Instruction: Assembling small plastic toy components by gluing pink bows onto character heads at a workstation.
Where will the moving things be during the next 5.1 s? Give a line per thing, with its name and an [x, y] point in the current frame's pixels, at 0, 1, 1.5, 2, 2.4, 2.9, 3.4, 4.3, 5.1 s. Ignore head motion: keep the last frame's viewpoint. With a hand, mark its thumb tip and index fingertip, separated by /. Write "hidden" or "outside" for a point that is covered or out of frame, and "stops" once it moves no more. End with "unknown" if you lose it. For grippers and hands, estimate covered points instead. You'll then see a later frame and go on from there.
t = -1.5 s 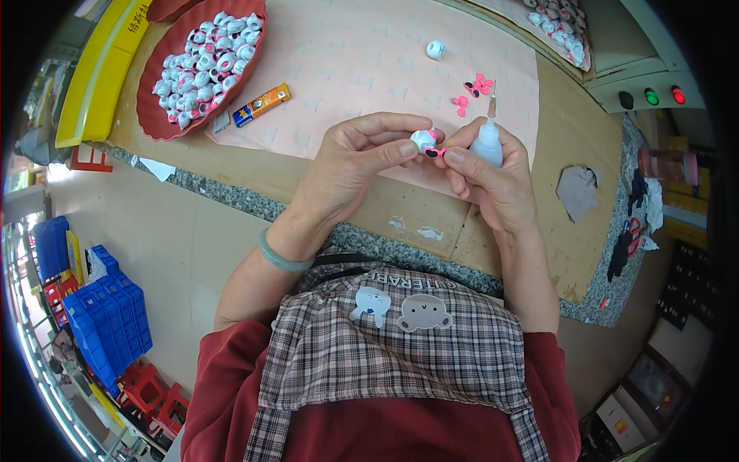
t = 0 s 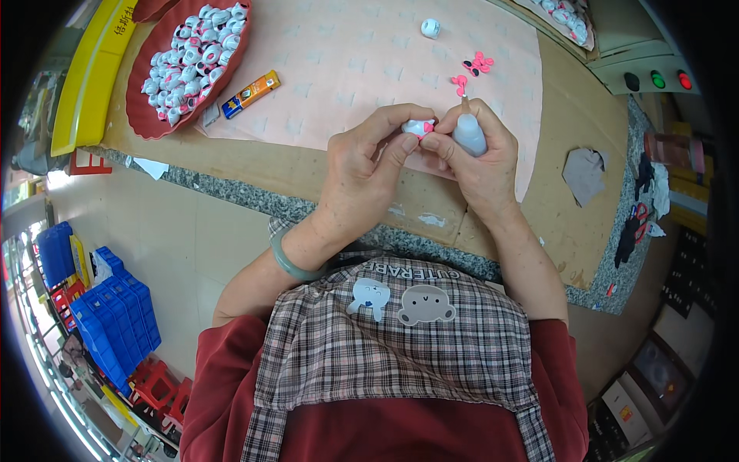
glue bottle with needle tip: [469, 133] [452, 120] [471, 116] [468, 114] [472, 118] [472, 119] [470, 121] [467, 125] [461, 124]
white toy cat head with pink bow: [417, 128] [402, 120] [396, 118] [385, 118] [189, 58] [191, 63] [192, 68] [258, 75] hidden
tiny pink toy sunglasses: [424, 135] [405, 129] [395, 122] [385, 123] hidden hidden hidden [269, 78] hidden
left hand: [410, 136]/[422, 116] [396, 126]/[406, 103] [372, 113]/[402, 95] [371, 110]/[394, 97] [204, 62]/[197, 44] [172, 55]/[165, 48] [192, 71]/[192, 57] [258, 81]/[268, 45] [184, 59]/[191, 42]
right hand: [424, 139]/[443, 133] [416, 122]/[429, 109] [436, 117]/[436, 113] [432, 116]/[432, 112] [440, 120]/[443, 114] [439, 122]/[443, 114] unknown

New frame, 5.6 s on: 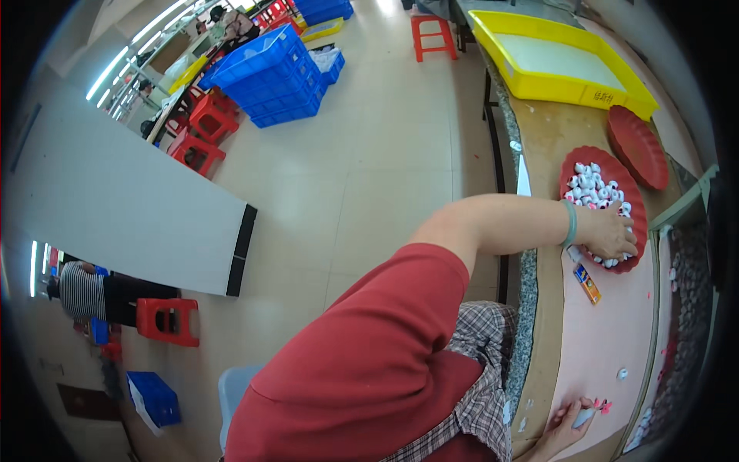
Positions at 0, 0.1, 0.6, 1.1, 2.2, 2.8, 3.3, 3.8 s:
glue bottle with needle tip: [583, 417] [585, 416] [585, 417] [589, 421] [580, 440] [585, 450] stops
white toy cat head with pink bow: [622, 373] [622, 373] [622, 373] [622, 373] [624, 372] [600, 390] [588, 395] [586, 399]
left hand: [622, 261]/[635, 254] [621, 250]/[634, 243] [631, 217]/[632, 197] [625, 345]/[630, 340] [622, 366]/[633, 366] [605, 383]/[609, 386] [590, 389]/[599, 390] [586, 395]/[596, 395]
right hand: [580, 400]/[584, 398] [581, 400]/[584, 398] [583, 402]/[585, 398] [587, 402]/[593, 399] [584, 439]/[589, 432] [588, 452]/[597, 444] [591, 452]/[605, 445] [586, 452]/[603, 447]

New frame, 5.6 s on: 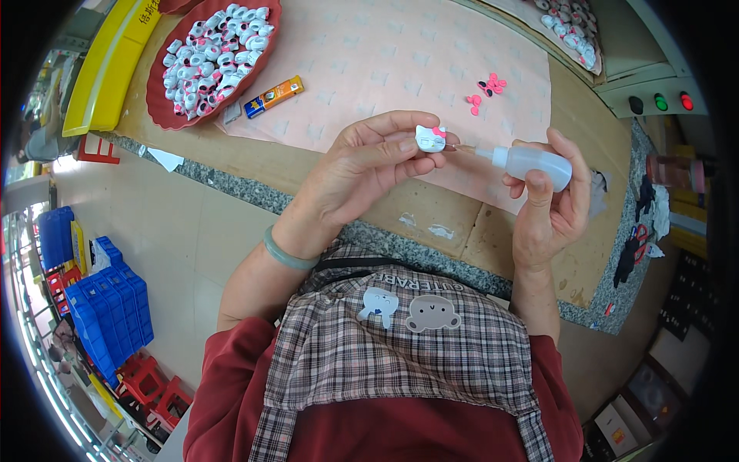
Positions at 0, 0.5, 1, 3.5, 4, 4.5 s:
glue bottle with needle tip: hidden [536, 164] [530, 166] [509, 127] stops
tiny pink toy sunglasses: [476, 107] [476, 107] [476, 107] [483, 125] [479, 125] [478, 130]

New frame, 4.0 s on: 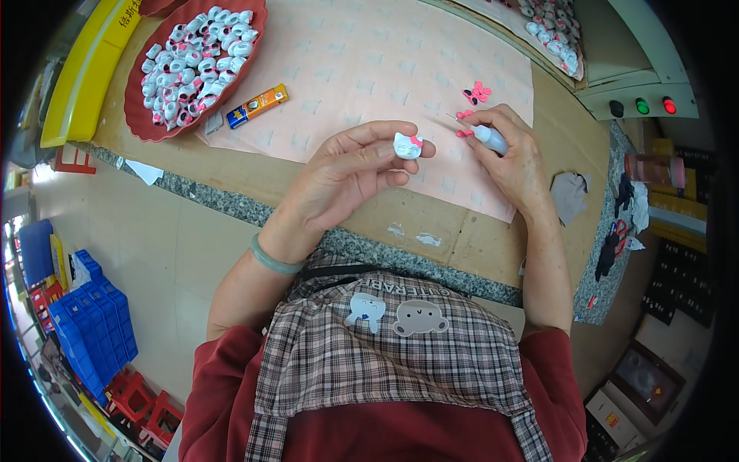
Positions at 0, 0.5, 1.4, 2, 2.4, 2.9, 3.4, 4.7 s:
glue bottle with needle tip: [490, 139] [495, 138] [502, 155] [489, 163] [482, 163] [478, 175] [470, 168] [453, 174]
white toy cat head with pink bow: hidden [409, 147] [420, 154] [429, 166] [427, 167] [428, 166] [425, 171] [412, 179]
tiny pink toy sunglasses: [464, 134] [464, 140] [464, 153] [435, 175] [431, 174] [430, 175] [429, 178] hidden
right hand: [474, 138]/[473, 121] [468, 140]/[467, 132] [468, 157]/[465, 149] [447, 174]/[457, 165] [441, 171]/[449, 167] [439, 175]/[452, 169] [437, 181]/[447, 173] [421, 183]/[436, 163]

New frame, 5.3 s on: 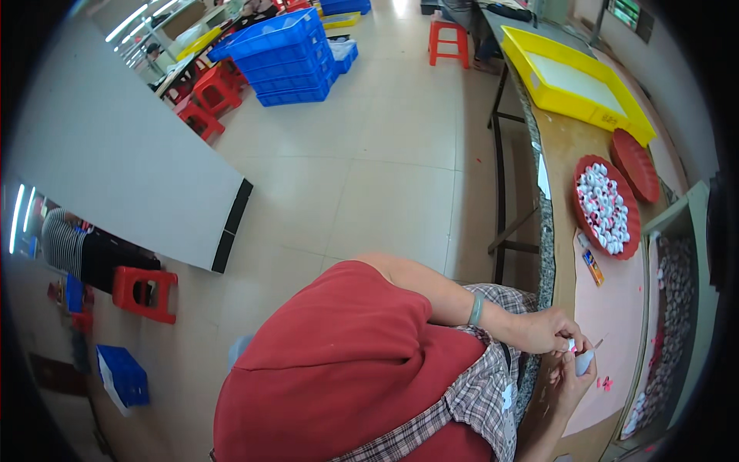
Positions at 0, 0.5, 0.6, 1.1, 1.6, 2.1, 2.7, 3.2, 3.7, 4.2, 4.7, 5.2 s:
glue bottle with needle tip: [584, 360] [584, 298] [579, 280] [540, 273] [543, 276] [552, 289] [577, 326] [591, 352] [587, 386] [576, 398] [568, 395] [563, 399]
white toy cat head with pink bow: [572, 345] [567, 284] [560, 271] [521, 264] [522, 269] [531, 279] [570, 305] [589, 331] hidden hidden hidden hidden
tiny pink toy sunglasses: hidden hidden hidden hidden hidden hidden [568, 309] [586, 336] hidden hidden hidden hidden
left hand: [564, 348]/[577, 349] [559, 295]/[575, 290] [550, 281]/[566, 274] [514, 275]/[528, 267] [515, 279]/[528, 272] [526, 283]/[538, 280] [568, 301]/[581, 302] [588, 327]/[598, 328] [618, 236]/[630, 234] [621, 344]/[630, 348] [657, 302]/[666, 301] [663, 321]/[671, 326]
right hand: [569, 349]/[577, 337] [570, 290]/[570, 276] [562, 276]/[561, 266] [522, 267]/[520, 261] [524, 272]/[523, 267] [532, 284]/[534, 278] [574, 312]/[570, 306] [590, 337]/[587, 329] [587, 374]/[585, 368] [576, 383]/[578, 380] [567, 381]/[574, 378] [563, 383]/[571, 380]

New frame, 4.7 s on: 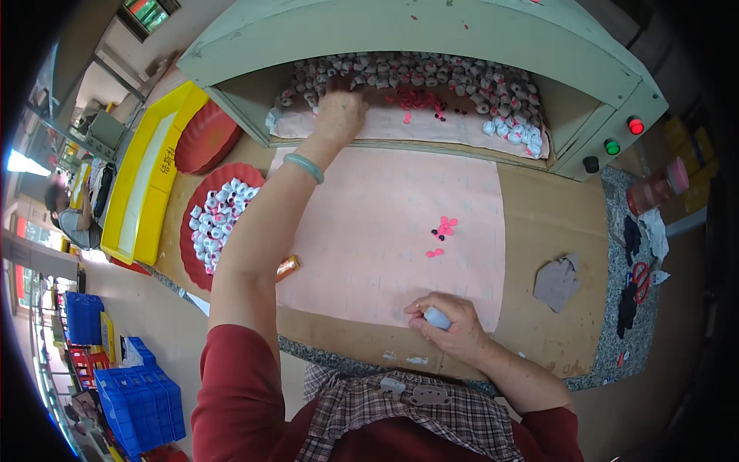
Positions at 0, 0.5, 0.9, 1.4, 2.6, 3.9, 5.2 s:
glue bottle with needle tip: [436, 318] [439, 326] [437, 328] [436, 329] [443, 310] [496, 282] [493, 302]
white toy cat head with pink bow: hidden hidden hidden hidden [400, 225] [414, 299] [413, 290]
left hand: [364, 104]/[366, 86] [397, 83]/[406, 67] [394, 74]/[401, 58] [389, 60]/[389, 51] [393, 234]/[398, 219] [403, 297]/[417, 279] [403, 292]/[414, 280]
right hand: [415, 321]/[414, 311] [415, 328]/[414, 317] [414, 330]/[414, 318] [413, 330]/[413, 318] [418, 315]/[419, 304] [486, 288]/[502, 249] [493, 309]/[510, 262]

